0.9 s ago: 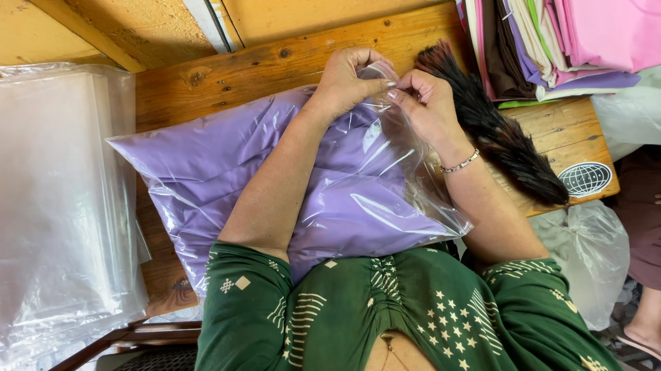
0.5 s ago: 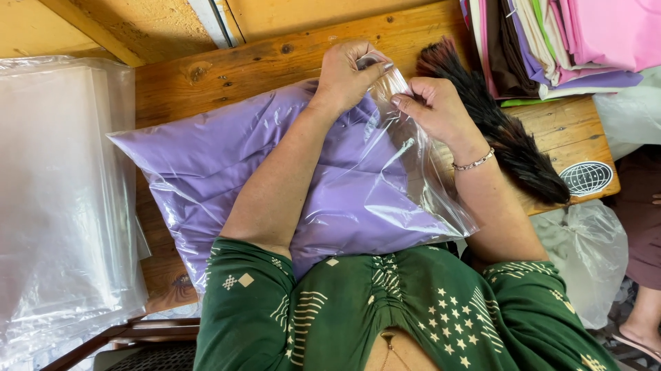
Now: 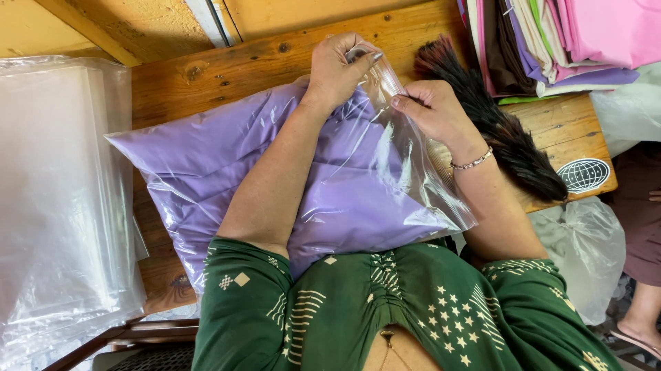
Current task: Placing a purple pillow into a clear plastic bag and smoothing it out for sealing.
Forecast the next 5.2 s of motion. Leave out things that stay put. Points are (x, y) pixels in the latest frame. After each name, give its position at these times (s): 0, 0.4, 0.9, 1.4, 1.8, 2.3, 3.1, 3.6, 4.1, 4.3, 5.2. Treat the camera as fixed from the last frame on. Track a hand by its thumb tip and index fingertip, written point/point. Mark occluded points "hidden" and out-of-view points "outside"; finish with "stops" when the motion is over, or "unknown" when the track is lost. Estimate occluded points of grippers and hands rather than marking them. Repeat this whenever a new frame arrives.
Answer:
left hand: (379, 55)/(377, 57) (372, 51)/(371, 54) (365, 48)/(362, 47) (381, 88)/(368, 51) (387, 77)/(375, 52) (379, 109)/(380, 103) (378, 115)/(374, 113) (380, 108)/(376, 107) (376, 105)/(372, 104) (377, 104)/(371, 103) (373, 100)/(368, 96)
right hand: (392, 101)/(403, 118) (391, 106)/(416, 120) (392, 114)/(414, 119) (388, 117)/(398, 122) (388, 116)/(398, 122) (389, 127)/(397, 136) (384, 122)/(389, 126) (385, 128)/(412, 135) (393, 131)/(421, 137) (393, 136)/(413, 148) (435, 179)/(440, 190)

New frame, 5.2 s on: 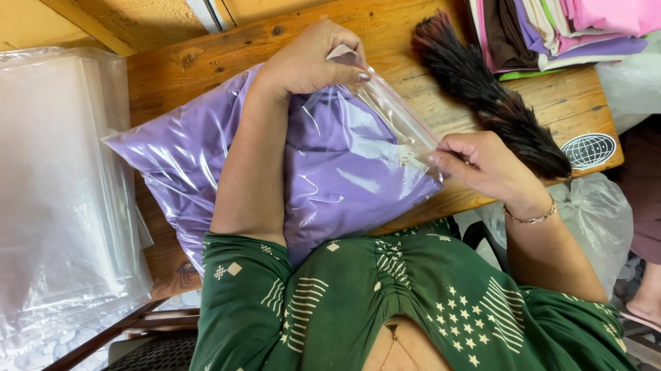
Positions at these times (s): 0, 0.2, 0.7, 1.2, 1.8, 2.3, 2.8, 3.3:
purple pillow in clear zip bag: (282, 163) (282, 165) (283, 161) (297, 159) (303, 148) (314, 166) (303, 153) (348, 131)
left hand: (367, 82)/(361, 79) (355, 78)/(352, 75) (391, 92)/(380, 81) (424, 87)/(399, 39) (339, 237)/(367, 171) (322, 234)/(356, 193) (333, 231)/(337, 229) (257, 153)/(271, 126)
right hand: (432, 160)/(438, 172) (443, 169)/(450, 185) (423, 160)/(425, 153) (421, 136)/(422, 133) (433, 156)/(431, 152) (373, 97)/(373, 67) (385, 101)/(402, 99) (417, 117)/(447, 68)

